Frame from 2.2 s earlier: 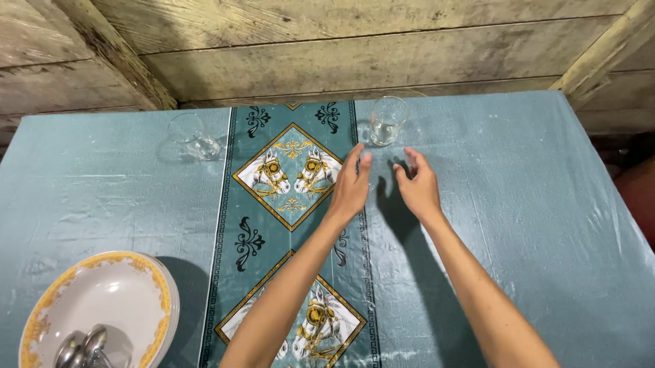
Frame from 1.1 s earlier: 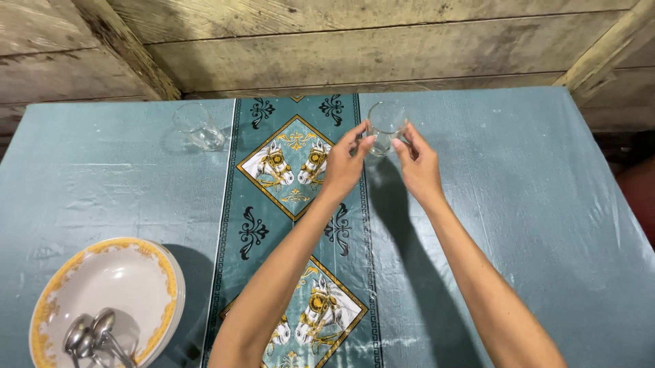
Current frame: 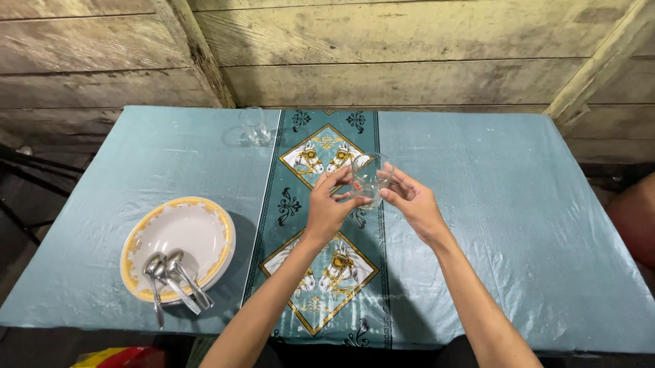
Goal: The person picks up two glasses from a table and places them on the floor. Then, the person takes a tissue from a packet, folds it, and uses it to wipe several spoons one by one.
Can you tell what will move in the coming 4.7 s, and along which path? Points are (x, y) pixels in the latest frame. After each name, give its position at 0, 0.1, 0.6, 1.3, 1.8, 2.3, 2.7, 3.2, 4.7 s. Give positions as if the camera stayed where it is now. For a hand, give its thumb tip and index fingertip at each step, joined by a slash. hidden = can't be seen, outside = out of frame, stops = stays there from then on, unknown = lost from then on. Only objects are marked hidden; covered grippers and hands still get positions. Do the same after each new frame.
clear drinking glass: (369, 179) (365, 183) (354, 213) (335, 230) (319, 232) (312, 240) (310, 248) (289, 245) (236, 277)
left hand: (370, 199)/(349, 168) (368, 205)/(346, 173) (344, 230)/(330, 197) (331, 247)/(317, 213) (317, 248)/(301, 215) (304, 256)/(291, 224) (304, 262)/(291, 228) (282, 257)/(268, 229) (238, 294)/(215, 257)
right hand: (380, 193)/(387, 164) (374, 197)/(381, 167) (367, 221)/(368, 190) (351, 245)/(353, 207) (327, 249)/(335, 205) (325, 256)/(328, 212) (326, 263)/(327, 214) (306, 260)/(305, 209) (261, 285)/(256, 238)

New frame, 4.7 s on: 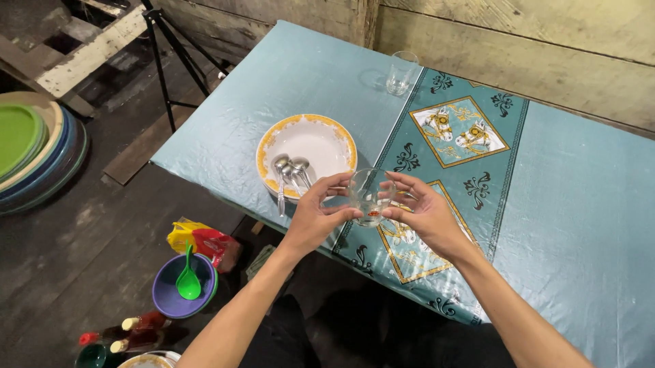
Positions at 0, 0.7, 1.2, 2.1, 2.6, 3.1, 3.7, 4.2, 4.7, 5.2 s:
clear drinking glass: (370, 196) (312, 199) (275, 206) (188, 240) (140, 281) outside outside outside outside outside
left hand: (362, 212)/(349, 173) (305, 217)/(286, 181) (271, 223)/(247, 190) (192, 261)/(152, 235) (146, 302)/(97, 285) outside outside outside outside outside
right hand: (381, 215)/(388, 172) (328, 216)/(327, 172) (291, 221)/(288, 176) (209, 249)/(198, 207) (164, 283)/(139, 245) (86, 363)/(47, 330) outside outside outside outside

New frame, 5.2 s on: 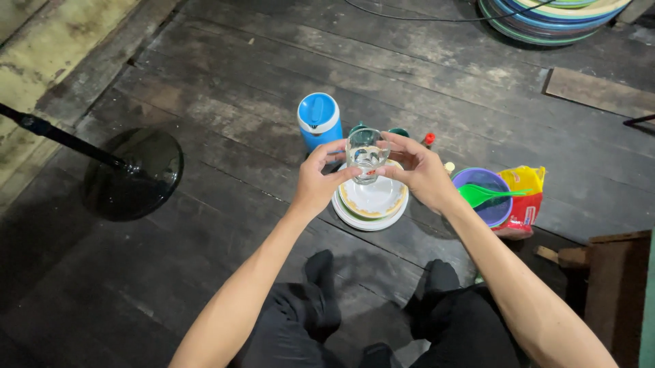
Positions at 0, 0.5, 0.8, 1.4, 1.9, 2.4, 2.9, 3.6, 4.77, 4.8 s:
clear drinking glass: (367, 154) (349, 157) (339, 152) (329, 154) (323, 154) (323, 151) (319, 162) (316, 170) (319, 180) (319, 180)
left hand: (362, 170)/(346, 140) (347, 173)/(330, 144) (337, 166)/(323, 140) (328, 165)/(313, 143) (322, 168)/(308, 148) (322, 164)/(309, 144) (309, 165)/(307, 160) (298, 163)/(305, 168) (294, 167)/(309, 179) (293, 167)/(309, 179)
right hand: (374, 173)/(382, 132) (366, 154)/(366, 134) (354, 149)/(354, 131) (339, 150)/(342, 136) (334, 149)/(335, 138) (339, 144)/(334, 137) (338, 151)/(332, 157) (336, 155)/(325, 164) (337, 168)/(330, 176) (337, 168)/(330, 176)

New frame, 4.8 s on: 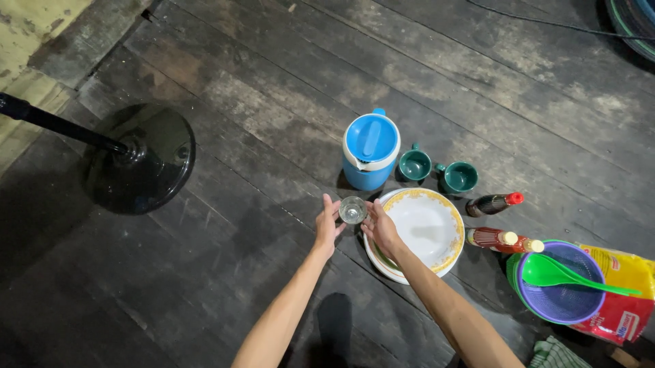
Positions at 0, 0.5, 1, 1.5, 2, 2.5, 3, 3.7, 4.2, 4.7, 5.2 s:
left hand: (325, 193)/(340, 203) (326, 194)/(340, 204) (325, 195)/(339, 205) (332, 204)/(339, 197) (357, 209)/(364, 208) (404, 224)/(403, 213) (468, 273)/(442, 228) (615, 360)/(554, 280) outside outside outside
right hand: (377, 199)/(366, 201) (375, 202)/(365, 203) (372, 205)/(364, 204) (367, 210)/(364, 204) (392, 210)/(387, 204) (415, 226)/(418, 211) (480, 260)/(501, 231) (635, 346)/(640, 317) outside outside outside

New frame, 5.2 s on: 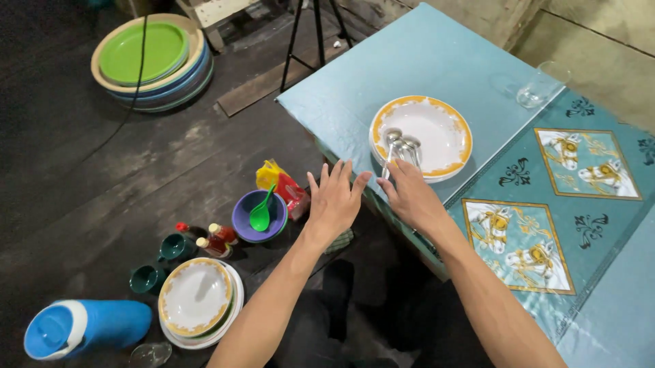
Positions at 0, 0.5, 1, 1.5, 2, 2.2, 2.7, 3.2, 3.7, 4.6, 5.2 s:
left hand: (371, 173)/(351, 165) (476, 185)/(452, 168) (531, 186)/(510, 178) (524, 148)/(502, 156) (533, 130)/(510, 141) (536, 113)/(510, 131) (526, 121)/(504, 122) (529, 118)/(508, 117) (533, 101)/(512, 98) (531, 98)/(508, 90) (537, 93)/(513, 84)
right hand: (377, 179)/(386, 165) (482, 197)/(490, 187) (538, 201)/(544, 199) (533, 170)/(535, 170) (537, 156)/(541, 159) (540, 143)/(545, 148) (528, 134)/(534, 139) (527, 122)/(532, 129) (535, 111)/(542, 115) (540, 102)/(553, 108) (543, 98)/(560, 104)

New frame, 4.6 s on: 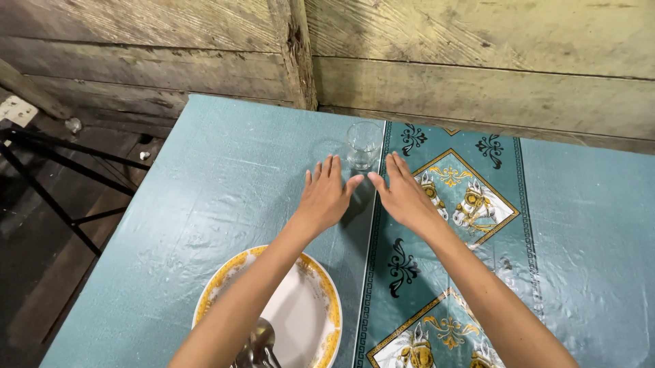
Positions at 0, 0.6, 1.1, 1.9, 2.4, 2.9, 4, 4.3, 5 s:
clear drinking glass: (363, 146) (363, 146) (363, 146) (364, 146) (363, 148) (365, 154) (381, 217) (381, 237) (379, 309)
left hand: (362, 173)/(336, 160) (364, 165)/(337, 151) (366, 161)/(335, 145) (351, 136)/(345, 141) (350, 141)/(344, 144) (356, 162)/(345, 151) (374, 227)/(356, 205) (377, 253)/(354, 223) (380, 341)/(343, 285)
right hand: (372, 172)/(389, 158) (373, 164)/(393, 149) (374, 159)/(391, 146) (377, 150)/(386, 142) (375, 153)/(384, 144) (378, 159)/(387, 148) (396, 222)/(405, 199) (399, 245)/(406, 217) (397, 333)/(405, 272)

